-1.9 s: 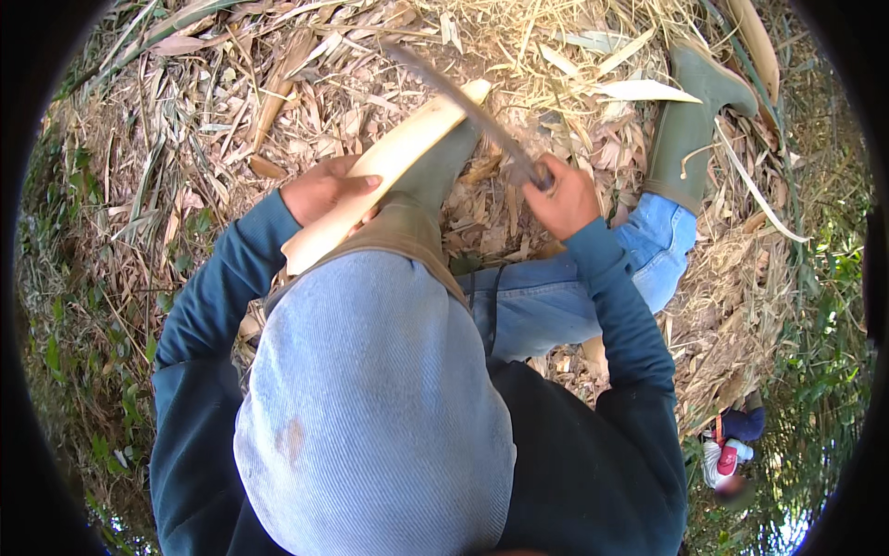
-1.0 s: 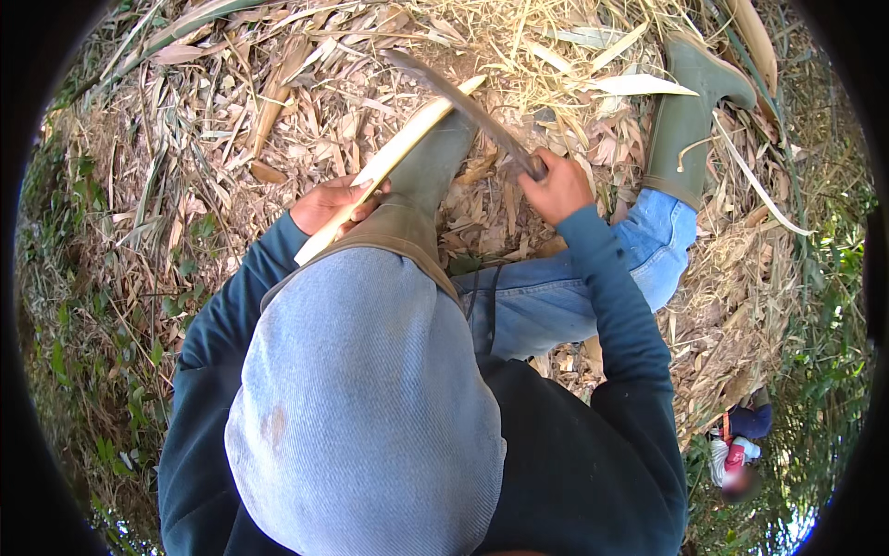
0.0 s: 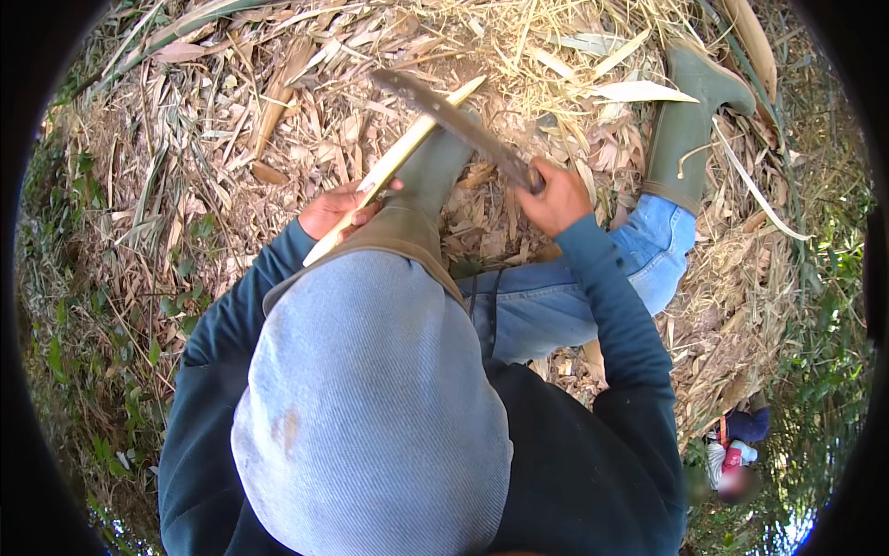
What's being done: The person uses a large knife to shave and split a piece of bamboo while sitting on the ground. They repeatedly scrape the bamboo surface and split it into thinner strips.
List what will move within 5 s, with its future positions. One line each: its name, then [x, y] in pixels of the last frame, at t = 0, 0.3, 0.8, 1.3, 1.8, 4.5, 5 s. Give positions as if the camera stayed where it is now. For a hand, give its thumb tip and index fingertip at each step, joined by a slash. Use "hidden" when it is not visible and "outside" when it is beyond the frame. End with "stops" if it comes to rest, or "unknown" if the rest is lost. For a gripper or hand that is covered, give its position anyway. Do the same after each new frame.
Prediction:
tapered bamboo slat: [392, 163] [389, 166] [390, 164] [386, 166] [387, 153] hidden [364, 20]
large knife with holes in blade: [461, 125] [472, 113] [522, 98] [532, 107] [523, 104] hidden hidden
left hand: [367, 194]/[398, 185] [373, 195]/[398, 189] [382, 182]/[403, 185] [380, 177]/[395, 176] [360, 175]/[381, 153] outside [378, 20]/outside
right hand: [522, 183]/[537, 180] [528, 188]/[540, 181] [540, 176]/[553, 174] [544, 180]/[549, 179] [536, 181]/[544, 177] unknown

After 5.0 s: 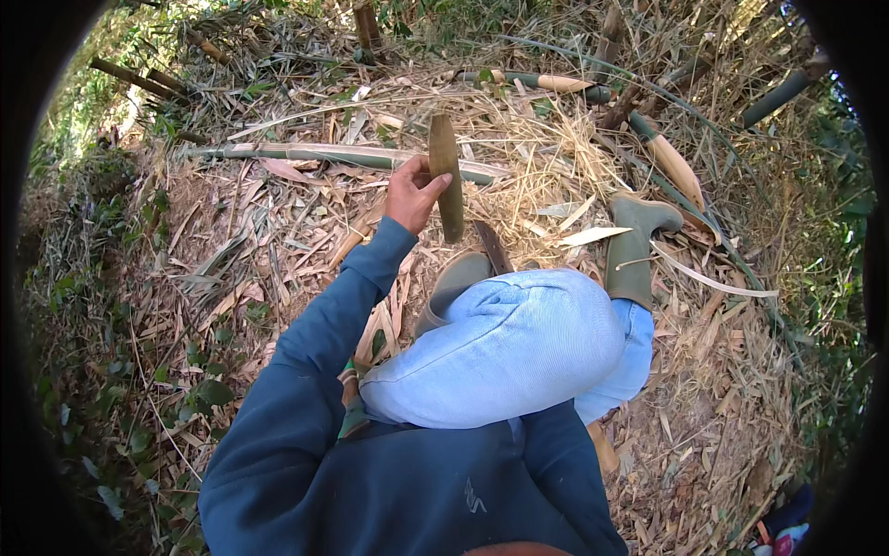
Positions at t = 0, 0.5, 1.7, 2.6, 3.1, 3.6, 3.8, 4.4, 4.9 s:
tapered bamboo slat: [446, 177] [463, 180] [462, 203] [470, 223] [473, 226] [462, 228] stops
large knife with holes in blade: hidden [514, 251] [518, 235] [447, 223] [453, 225] [483, 240] [516, 249] [456, 238] [445, 244]
left hand: [453, 177]/[449, 164] [443, 170]/[443, 153] [445, 206]/[448, 195] [435, 237]/[448, 223] [430, 236]/[438, 223] [429, 235]/[436, 222] [429, 231]/[436, 220] [426, 246]/[446, 237] [419, 244]/[435, 234]

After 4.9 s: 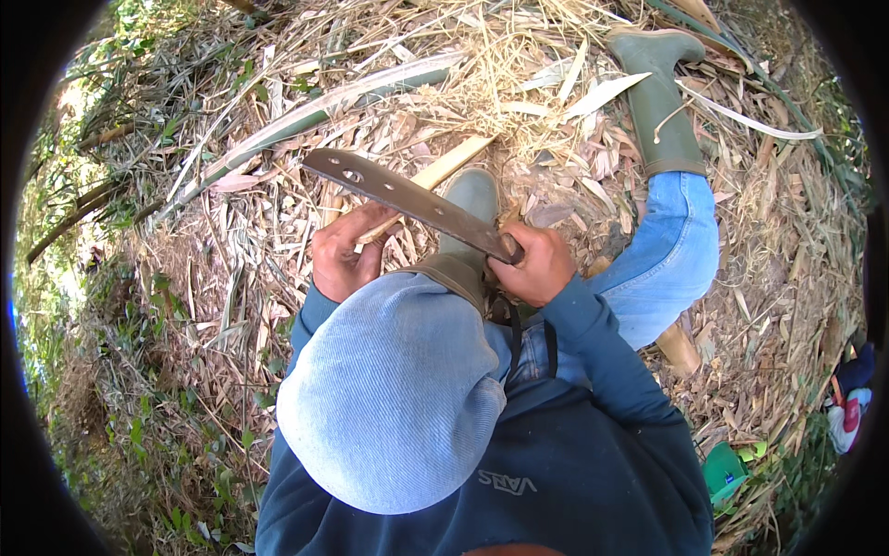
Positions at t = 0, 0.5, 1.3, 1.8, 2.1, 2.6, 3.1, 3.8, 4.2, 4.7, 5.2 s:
tapered bamboo slat: [429, 178] [431, 177] [429, 177] [427, 177] [427, 173] [403, 159] [422, 170] [427, 165] [431, 163] [434, 162] [422, 171]
large knife with holes in blade: [415, 202] [415, 191] [463, 155] [470, 161] [496, 147] [513, 148] [393, 180] [400, 184] [411, 181] [417, 177] [466, 150]
left hand: [382, 227]/[392, 206] [390, 228]/[398, 206] [390, 225]/[396, 202] [384, 222]/[390, 204] [380, 212]/[383, 195] [360, 182]/[351, 167] [377, 206]/[370, 189] [380, 203]/[368, 184] [385, 200]/[374, 182] [388, 198]/[381, 180] [386, 200]/[382, 183]
right hand: [494, 257]/[505, 246] [494, 251]/[505, 239] [511, 219]/[523, 215] [528, 213]/[538, 215] [534, 202]/[539, 202] [536, 202]/[544, 200] [469, 248]/[483, 238] [482, 243]/[496, 234] [488, 248]/[500, 234] [493, 235]/[507, 226] [518, 211]/[534, 214]

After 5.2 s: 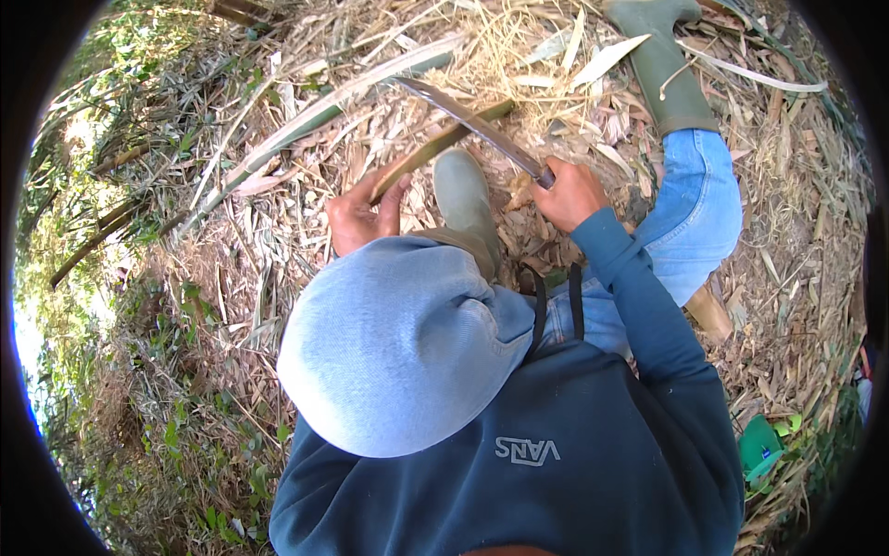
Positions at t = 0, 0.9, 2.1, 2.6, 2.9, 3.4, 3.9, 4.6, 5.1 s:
large knife with holes in blade: [476, 125] [444, 140] [504, 119] [531, 110] [444, 161] [481, 137] [514, 115] [501, 126] [480, 141]
left hand: [401, 177]/[395, 161] [408, 185]/[404, 161] [406, 178]/[401, 158] [400, 187]/[403, 164] [400, 196]/[415, 172] [406, 196]/[422, 172] [396, 199]/[408, 176] [397, 203]/[424, 178] [398, 188]/[395, 166]
right hand: [535, 179]/[551, 181] [510, 211]/[526, 206] [540, 174]/[552, 175] [558, 163]/[570, 169] [522, 216]/[535, 211] [541, 195]/[555, 196] [546, 166]/[556, 167] [549, 179]/[564, 180] [535, 193]/[544, 190]

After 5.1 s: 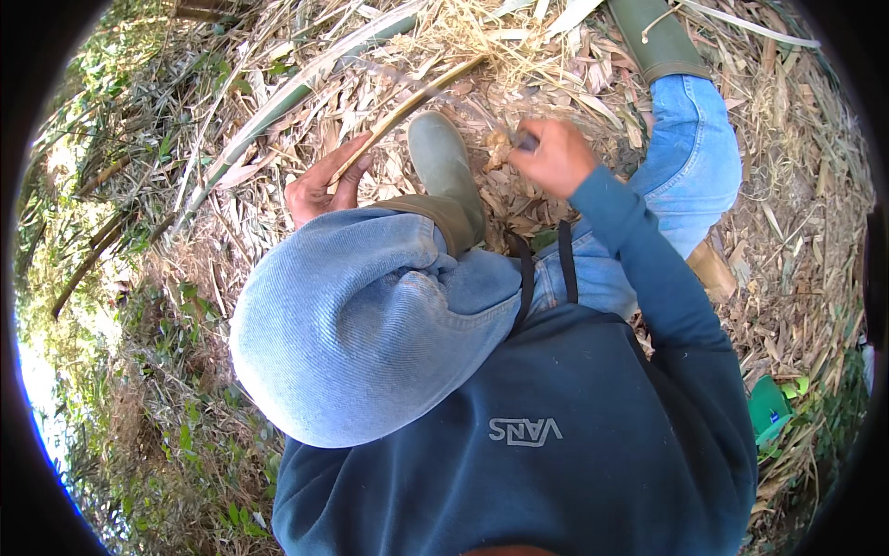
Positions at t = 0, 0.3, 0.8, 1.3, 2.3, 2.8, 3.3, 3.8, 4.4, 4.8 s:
tapered bamboo slat: [401, 111] [404, 111] [357, 102] [316, 55] [555, 66] [485, 7] [399, 108] [399, 114] [352, 112] outside
large knife with holes in blade: [451, 101] [461, 87] [499, 68] [501, 89] [501, 89] [501, 89] [501, 86] [500, 93] outside [420, 28]
left hand: [367, 159]/[361, 137] [364, 157]/[358, 138] [291, 140]/[289, 130] [109, 147]/[118, 118] [394, 51]/[422, 45] [477, 91]/[494, 57] [387, 168]/[370, 164] [410, 125]/[380, 122] [374, 58]/[343, 36] [430, 43]/[419, 27]
right hand: [515, 151]/[525, 147] [523, 142]/[534, 144] [541, 110]/[553, 111] [547, 125]/[585, 65] [539, 164]/[519, 171] [476, 169]/[469, 158] [561, 147]/[573, 123] [546, 150]/[558, 122] [521, 123]/[537, 97] [578, 86]/[596, 63]

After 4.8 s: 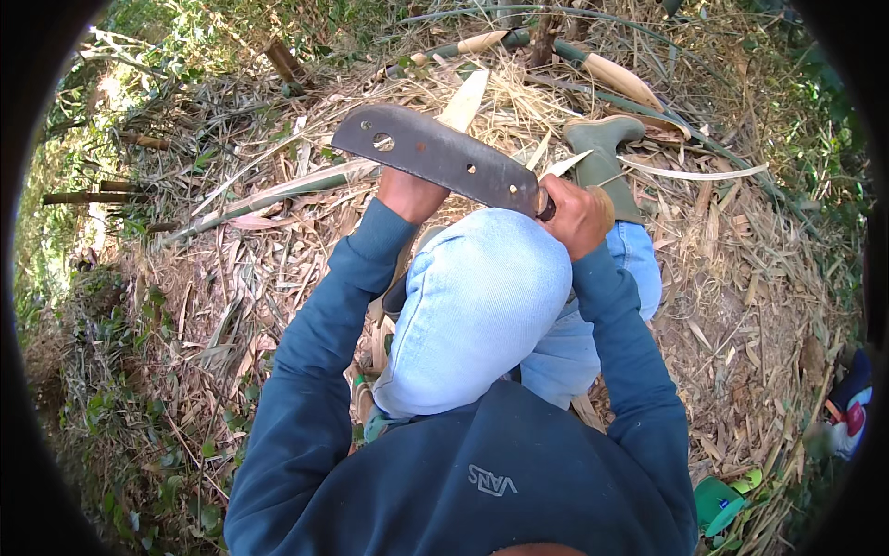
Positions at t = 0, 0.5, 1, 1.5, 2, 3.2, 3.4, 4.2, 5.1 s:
tapered bamboo slat: [450, 122] [430, 170] [434, 201] [450, 166] [471, 159] [392, 190] [384, 204] [399, 229] [402, 232]
large knife with holes in blade: [447, 158] [472, 148] [498, 151] [557, 139] [614, 154] [521, 199] [458, 225] [374, 232] [390, 244]
left hand: [452, 167]/[449, 156] [448, 183]/[428, 163] [432, 226]/[422, 195] [485, 169]/[470, 162] [503, 171]/[483, 146] [359, 170]/[366, 172] [357, 192]/[358, 195] [364, 240]/[367, 235] [365, 238]/[361, 237]
right hand: [528, 209]/[541, 195] [533, 209]/[550, 197] [553, 205]/[576, 197] [564, 224]/[577, 222] [582, 231]/[586, 237] [511, 261]/[517, 274] [470, 272]/[482, 278] [421, 278]/[435, 272] [441, 289]/[451, 284]

